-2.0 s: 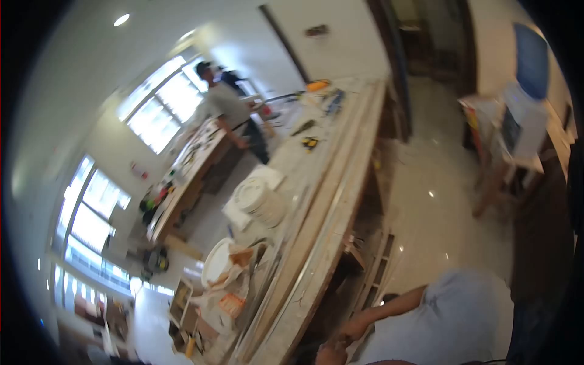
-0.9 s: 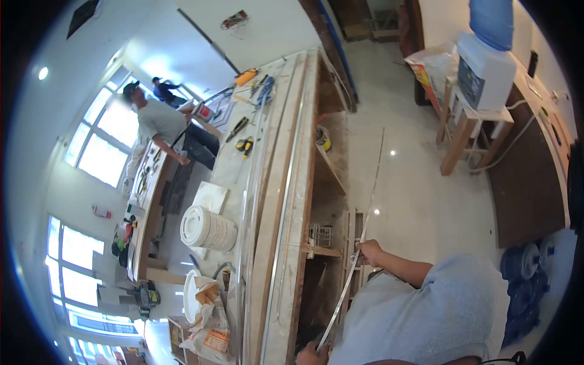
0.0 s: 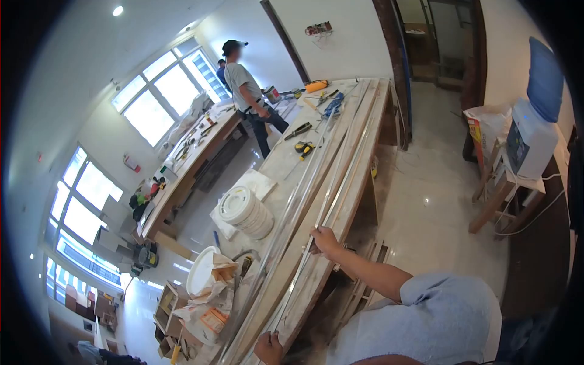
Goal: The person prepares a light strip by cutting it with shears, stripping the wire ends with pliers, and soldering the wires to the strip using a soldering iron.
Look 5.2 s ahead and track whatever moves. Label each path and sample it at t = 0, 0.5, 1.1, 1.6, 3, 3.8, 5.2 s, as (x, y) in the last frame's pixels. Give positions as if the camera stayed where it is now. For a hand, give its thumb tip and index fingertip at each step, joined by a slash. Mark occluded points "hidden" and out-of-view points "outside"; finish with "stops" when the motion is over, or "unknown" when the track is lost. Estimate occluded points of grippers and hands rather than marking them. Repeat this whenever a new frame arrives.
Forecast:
long thin aluminium strip: (310, 245) (305, 238) (303, 235) (282, 253) (282, 253) (282, 253) (359, 257)
left hand: (274, 331)/(272, 334) (267, 320)/(264, 320) (265, 321)/(260, 316) (264, 317)/(261, 313) (257, 360)/(240, 355) (271, 313)/(263, 307) outside/(300, 361)
right hand: (311, 224)/(310, 233) (305, 220)/(305, 228) (407, 308)/(410, 305) (422, 313)/(425, 311) (403, 302)/(407, 300) (423, 320)/(427, 318) (363, 242)/(353, 248)

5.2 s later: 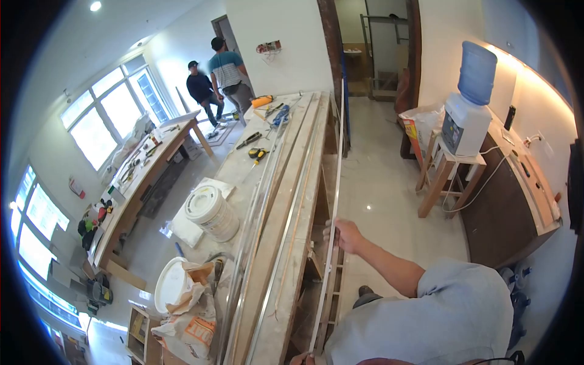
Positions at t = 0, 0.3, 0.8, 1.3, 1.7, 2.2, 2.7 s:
long thin aluminium strip: (332, 233) (341, 231) (340, 255) (350, 259) (350, 248) (361, 244) (357, 246)
left hand: (310, 356)/(307, 353) (314, 361)/(313, 363) (333, 326)/(339, 330) (342, 321)/(346, 327) (336, 325)/(341, 331) (339, 333)/(345, 336) (339, 325)/(339, 325)
right hand: (335, 215)/(327, 223) (343, 203)/(337, 208) (342, 239)/(341, 247) (356, 311)/(363, 307) (370, 248)/(375, 254) (376, 208)/(365, 217) (361, 229)/(353, 232)

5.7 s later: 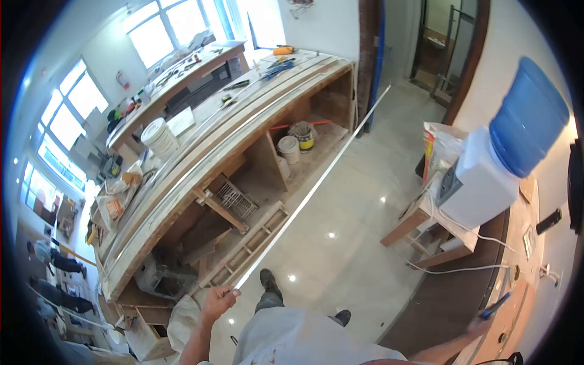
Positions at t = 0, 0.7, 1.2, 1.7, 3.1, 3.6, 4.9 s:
long thin aluminium strip: (290, 220) (210, 159) (200, 159) (198, 169) stops
blue and black utility knife: (494, 308) (253, 178) (222, 126) (201, 143) (209, 150) (204, 155) (195, 169)
left hand: (237, 289)/(238, 295) (193, 181)/(195, 185) (190, 172)/(190, 172) (192, 176)/(193, 177) (193, 177)/(194, 181) stops
right hand: (493, 310)/(492, 303) (267, 177)/(267, 178) (236, 128)/(235, 133) (217, 148)/(222, 151) (218, 149)/(225, 154) (210, 154)/(217, 160) (203, 168)/(210, 173)

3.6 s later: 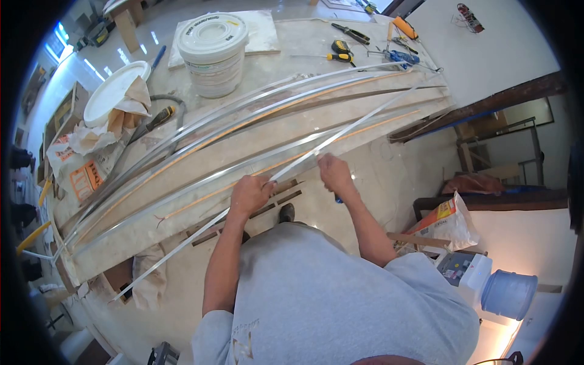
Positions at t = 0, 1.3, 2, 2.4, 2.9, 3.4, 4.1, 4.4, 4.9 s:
long thin aluminium strip: (283, 171) (281, 173) (279, 175) (283, 172) (285, 170) (281, 172) (283, 179) (259, 196) (273, 184)
blue and black utility knife: (330, 179) (308, 196) (309, 195) (327, 180) (300, 191) (303, 187) (315, 179) (325, 169) (329, 162)
left hand: (274, 181)/(268, 183) (274, 181)/(269, 182) (274, 182)/(270, 180) (274, 181)/(269, 180) (275, 179)/(267, 183) (274, 179)/(268, 183) (280, 185)/(273, 188) (239, 212)/(237, 212) (182, 259)/(182, 263)
right hand: (318, 156)/(320, 168) (296, 172)/(301, 182) (296, 170)/(301, 178) (320, 160)/(323, 162) (295, 183)/(299, 171) (299, 179)/(303, 169) (309, 154)/(309, 160) (318, 147)/(319, 151) (327, 136)/(328, 141)

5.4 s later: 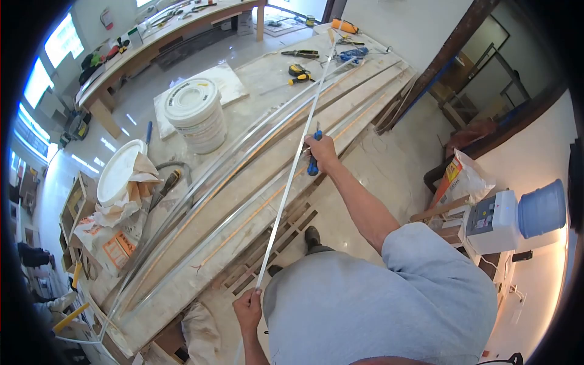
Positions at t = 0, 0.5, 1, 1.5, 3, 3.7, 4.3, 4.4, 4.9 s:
long thin aluminium strip: (292, 175) (296, 208) (297, 195) (284, 196) (289, 264) (289, 256) (290, 226) (290, 218) (291, 225)
blue and black utility knife: (315, 152) (321, 231) (314, 231) (304, 247) (316, 305) hidden hidden hidden hidden
left hand: (257, 289)/(260, 291) (278, 275)/(278, 276) (272, 300)/(276, 298) (288, 314)/(291, 311) (293, 314)/(294, 318) (292, 318)/(295, 320) stops
right hand: (304, 134)/(304, 139) (301, 214)/(303, 218) (297, 218)/(303, 224) (288, 240)/(291, 240) (300, 299)/(306, 295) (297, 266)/(304, 263) (299, 277)/(305, 276) stops

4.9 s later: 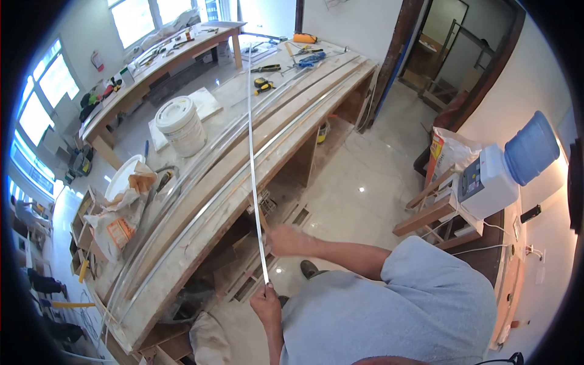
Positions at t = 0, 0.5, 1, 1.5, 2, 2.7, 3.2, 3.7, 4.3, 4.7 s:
long thin aluminium strip: (255, 193) (255, 207) (255, 208) (254, 209) (255, 211) (255, 197) (255, 193) (257, 231) (253, 247) (244, 250)
blue and black utility knife: hidden hidden hidden hidden hidden (283, 266) (280, 249) (288, 267) (288, 266) (268, 268)
left hand: (269, 283)/(274, 291) (269, 283)/(272, 287) (269, 284)/(272, 287) (268, 284)/(271, 287) (268, 283)/(271, 285) (263, 260)/(270, 266) (270, 315)/(276, 318) (272, 315)/(279, 318) (234, 310)/(270, 309) (224, 326)/(259, 324)
right hand: (269, 242)/(274, 240) (268, 239)/(275, 238) (266, 235)/(276, 234) (266, 250)/(273, 250) (266, 253)/(275, 253) (257, 253)/(264, 257) (255, 236)/(263, 241) (266, 263)/(277, 261) (253, 257)/(267, 260) (239, 257)/(248, 255)

